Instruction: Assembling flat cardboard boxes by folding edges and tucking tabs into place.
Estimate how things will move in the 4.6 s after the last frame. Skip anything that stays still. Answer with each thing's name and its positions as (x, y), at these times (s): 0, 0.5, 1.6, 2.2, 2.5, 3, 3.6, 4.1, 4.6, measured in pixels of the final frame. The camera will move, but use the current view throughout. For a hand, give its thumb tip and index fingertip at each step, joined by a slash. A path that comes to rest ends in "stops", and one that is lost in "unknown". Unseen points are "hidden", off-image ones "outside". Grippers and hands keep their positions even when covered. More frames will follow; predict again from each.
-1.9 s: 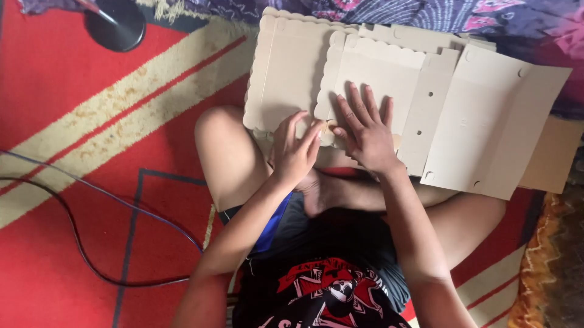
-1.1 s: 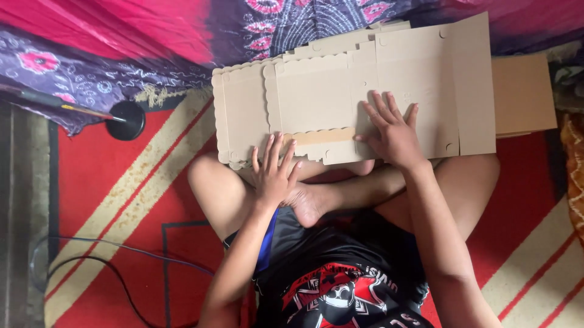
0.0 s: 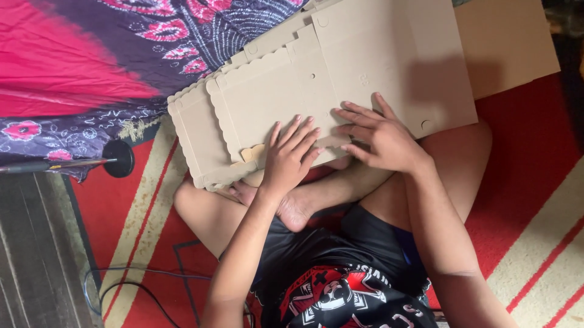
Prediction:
left hand: (324, 150)/(321, 130) (322, 135)/(299, 104) (323, 138)/(298, 104) (328, 138)/(298, 102) (322, 139)/(299, 102) stops
right hand: (342, 150)/(337, 131) (325, 134)/(335, 94) (336, 134)/(342, 90) (340, 133)/(345, 90) (341, 134)/(345, 90) (337, 132)/(351, 83) stops

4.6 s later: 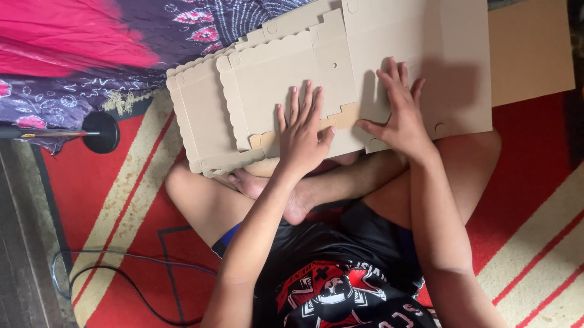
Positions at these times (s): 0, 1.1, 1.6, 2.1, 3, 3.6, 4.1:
left hand: (332, 129)/(320, 89) (329, 124)/(320, 88) (324, 121)/(322, 90) (330, 118)/(315, 74) (330, 117)/(310, 72) stops
right hand: (359, 123)/(378, 71) (352, 122)/(374, 68) (343, 127)/(370, 69) (338, 127)/(365, 67) (330, 130)/(361, 70) (335, 128)/(370, 67) (345, 127)/(377, 66)

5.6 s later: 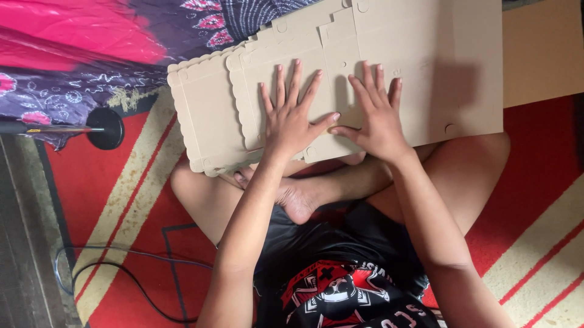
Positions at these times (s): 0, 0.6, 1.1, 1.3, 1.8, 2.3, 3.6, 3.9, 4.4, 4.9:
right hand: (330, 131)/(350, 75) (332, 131)/(355, 70) (355, 123)/(386, 64) (328, 130)/(350, 72) (351, 125)/(383, 65) (363, 124)/(392, 66) (349, 128)/(377, 69) (339, 130)/(365, 71) (359, 126)/(387, 69) (330, 133)/(353, 74)

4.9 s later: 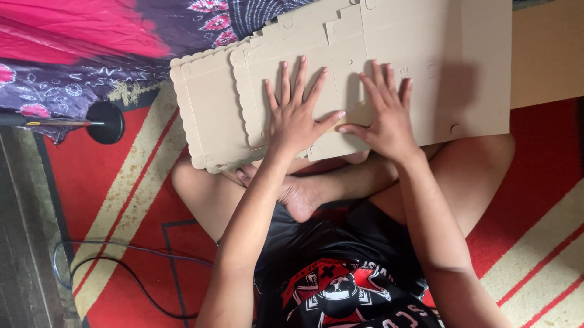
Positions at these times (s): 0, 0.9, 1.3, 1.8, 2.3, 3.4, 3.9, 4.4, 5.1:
left hand: (343, 114)/(325, 67) (343, 114)/(325, 68) (343, 113)/(325, 67) (343, 114)/(325, 68) (343, 115)/(325, 68) (343, 115)/(325, 68) (327, 105)/(326, 78) (320, 139)/(317, 127) (291, 174)/(291, 171)
right hand: (336, 130)/(360, 71) (362, 125)/(396, 67) (334, 129)/(359, 72) (362, 122)/(396, 64) (360, 127)/(392, 63) (333, 132)/(355, 74) (347, 128)/(354, 90) (355, 132)/(357, 104) (358, 145)/(357, 139)

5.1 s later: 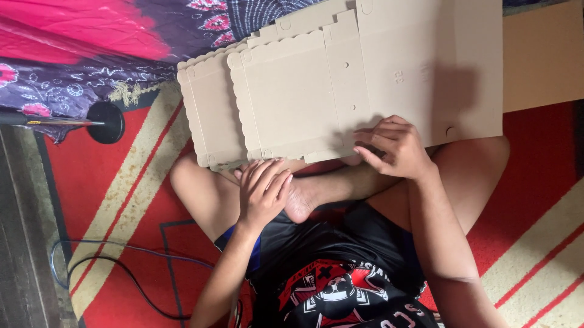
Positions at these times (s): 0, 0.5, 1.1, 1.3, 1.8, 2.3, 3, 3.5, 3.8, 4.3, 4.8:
flat cardboard box blank with scalloped lid: (366, 82) (364, 83) (366, 79) (366, 77) (366, 78) (384, 81) (385, 81) (383, 82) (381, 80) (389, 86) (394, 88)
left hand: (291, 174)/(291, 171) (278, 174)/(279, 169) (282, 155)/(277, 141) (281, 155)/(275, 138) (250, 140)/(243, 130) (271, 146)/(258, 136) (271, 144)/(258, 134) (287, 150)/(273, 150) (284, 144)/(265, 135) (295, 155)/(278, 146) (302, 157)/(282, 145)
right hand: (357, 146)/(356, 140) (375, 143)/(368, 137) (367, 138)/(362, 133) (363, 137)/(359, 133) (362, 131)/(360, 128) (386, 144)/(377, 136) (316, 150)/(315, 145) (313, 147)/(312, 145) (307, 170)/(305, 166) (309, 155)/(302, 175) (319, 150)/(317, 172)

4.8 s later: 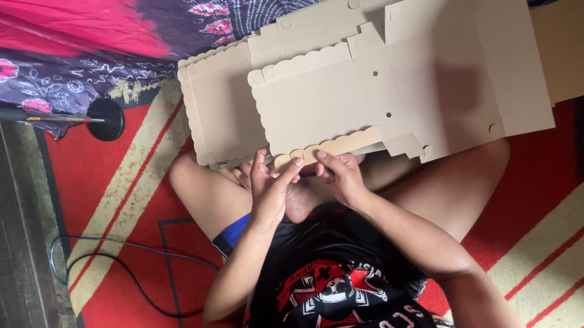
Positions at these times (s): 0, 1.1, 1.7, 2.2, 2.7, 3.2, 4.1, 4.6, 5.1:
flat cardboard box blank with scalloped lid: (396, 90) (381, 81) (378, 81) (379, 80) (381, 79) stops
left hand: (302, 159)/(282, 146) (311, 145)/(296, 139) (333, 135)/(329, 141) (303, 141)/(303, 147) (290, 142)/(289, 151) (284, 144)/(282, 152) (299, 160)/(306, 167) (287, 157)/(294, 163) (292, 156)/(297, 164)
right hand: (320, 151)/(317, 173) (355, 126)/(342, 146) (350, 127)/(338, 146) (352, 127)/(340, 145) (355, 125)/(342, 144) (355, 126)/(342, 143) (324, 152)/(324, 170) (352, 134)/(340, 152) (353, 133)/(351, 149)

